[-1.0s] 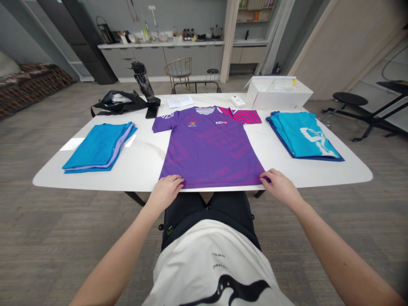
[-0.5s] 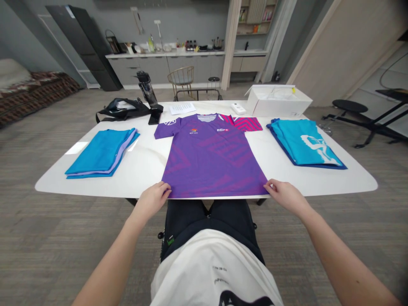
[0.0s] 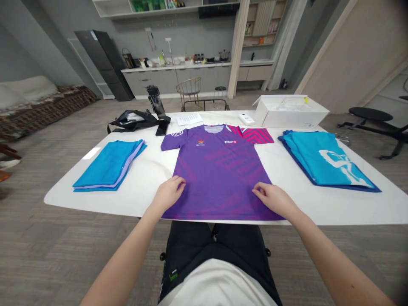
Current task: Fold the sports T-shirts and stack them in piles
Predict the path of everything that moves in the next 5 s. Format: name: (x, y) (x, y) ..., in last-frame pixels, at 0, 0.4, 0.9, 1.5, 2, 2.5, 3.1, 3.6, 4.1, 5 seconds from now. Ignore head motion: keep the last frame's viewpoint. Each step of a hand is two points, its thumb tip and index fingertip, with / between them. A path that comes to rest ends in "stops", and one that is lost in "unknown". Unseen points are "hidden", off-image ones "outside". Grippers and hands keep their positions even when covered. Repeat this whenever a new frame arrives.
purple sports T-shirt with pink striped sleeve: (218, 170) (218, 170) (214, 169) (212, 165) (212, 161) (213, 163) (213, 163) (219, 167) (221, 162) (224, 144)
left hand: (183, 184)/(185, 184) (174, 145)/(176, 144) (171, 139)/(164, 139) (168, 135)/(164, 132) (163, 136)/(163, 132) (181, 136)/(178, 136) (187, 135)/(183, 134) (224, 130)/(227, 128) (234, 127)/(234, 126) unknown
right hand: (254, 190)/(255, 193) (228, 158)/(228, 160) (222, 142)/(223, 143) (209, 140)/(210, 141) (177, 145)/(177, 145) (190, 143)/(191, 140) (220, 133)/(222, 132) (261, 131)/(261, 130) (267, 128)/(268, 129) (224, 111)/(226, 116)

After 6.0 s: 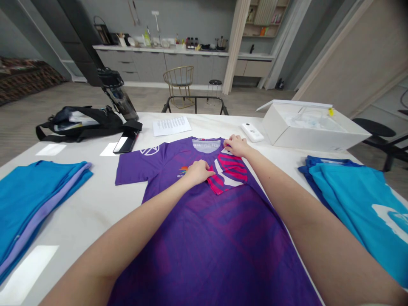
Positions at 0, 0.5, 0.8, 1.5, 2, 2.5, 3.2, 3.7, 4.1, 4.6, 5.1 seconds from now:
purple sports T-shirt with pink striped sleeve: (207, 202) (204, 201) (203, 201) (201, 224) (193, 233) (182, 271) (193, 267) (189, 258) (187, 267) (189, 253) (193, 229)
left hand: (215, 174)/(209, 174) (202, 145)/(199, 147) (190, 147)/(185, 145) (208, 191)/(213, 183) (242, 252)/(248, 238) outside outside outside outside outside (204, 256)/(208, 251)
right hand: (224, 148)/(224, 147) (229, 135)/(229, 136) (224, 139)/(225, 138) (227, 191)/(230, 185) (261, 249)/(261, 233) outside outside outside outside outside (235, 245)/(233, 240)

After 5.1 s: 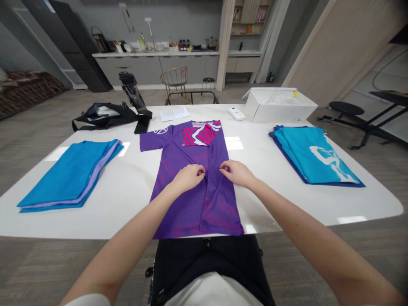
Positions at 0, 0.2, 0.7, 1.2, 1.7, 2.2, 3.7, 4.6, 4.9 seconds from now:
purple sports T-shirt with pink striped sleeve: (196, 172) (196, 172) (198, 167) (196, 163) (197, 165) (195, 169) (195, 167) (194, 176) (194, 176)
left hand: (203, 173)/(205, 174) (197, 150)/(199, 148) (190, 128)/(187, 128) (188, 122)/(187, 122) (178, 124)/(178, 122) (208, 150)/(209, 147) (221, 209)/(226, 199) (215, 225)/(219, 222) (217, 243)/(221, 237)
right hand: (221, 170)/(220, 170) (220, 148)/(218, 149) (220, 122)/(218, 120) (219, 121)/(220, 123) (216, 119)/(217, 120) (213, 139)/(213, 138) (223, 186)/(221, 186) (242, 224)/(237, 219) (237, 234)/(238, 229)

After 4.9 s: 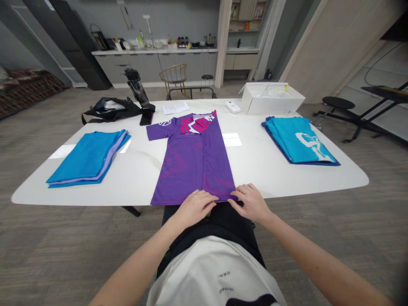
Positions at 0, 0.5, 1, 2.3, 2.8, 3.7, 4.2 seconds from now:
purple sports T-shirt with pink striped sleeve: (195, 156) (196, 156) (195, 154) (197, 150) (199, 152) (197, 150) (202, 149)
left hand: (214, 203)/(218, 201) (185, 149)/(187, 147) (163, 124)/(165, 123) (188, 115)/(190, 116) (186, 120)/(186, 119) (181, 114)/(182, 115) (186, 112)/(185, 113)
right hand: (230, 199)/(232, 197) (204, 142)/(203, 142) (180, 122)/(179, 123) (200, 115)/(203, 120) (201, 130)/(207, 130) (205, 122)/(205, 123) (212, 112)/(212, 113)

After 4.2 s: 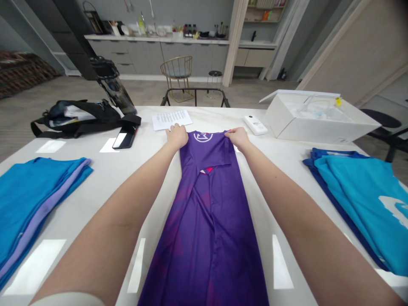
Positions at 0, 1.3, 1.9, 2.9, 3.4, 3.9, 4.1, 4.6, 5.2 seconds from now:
purple sports T-shirt with pink striped sleeve: (207, 196) (212, 222) (210, 234) (214, 250) (216, 263) (215, 254) (216, 258) (218, 271) (219, 265)
left hand: (185, 132)/(184, 131) (190, 219)/(188, 213) (168, 280)/(164, 267) outside outside outside outside outside outside
right hand: (225, 135)/(226, 135) (202, 198)/(196, 196) (189, 234)/(187, 222) outside/(202, 294) outside outside outside outside outside

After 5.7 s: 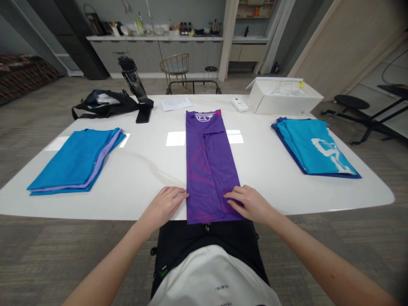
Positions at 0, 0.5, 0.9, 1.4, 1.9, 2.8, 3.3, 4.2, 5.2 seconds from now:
purple sports T-shirt with pink striped sleeve: (210, 160) (211, 160) (211, 160) (210, 149) (209, 148) (208, 127) (207, 132) stops
left hand: (180, 201)/(190, 197) (179, 211)/(194, 213) (188, 214)/(195, 218) (192, 154)/(189, 157) (199, 153)/(194, 156) (194, 101)/(196, 104) (189, 112)/(187, 109) (201, 113)/(201, 108) (202, 122)/(201, 121)
right hand: (230, 202)/(224, 200) (249, 207)/(240, 208) (246, 210)/(242, 213) (234, 155)/(233, 158) (226, 154)/(230, 158) (222, 100)/(221, 104) (216, 111)/(217, 112) (211, 112)/(214, 108) (209, 121)/(209, 117)

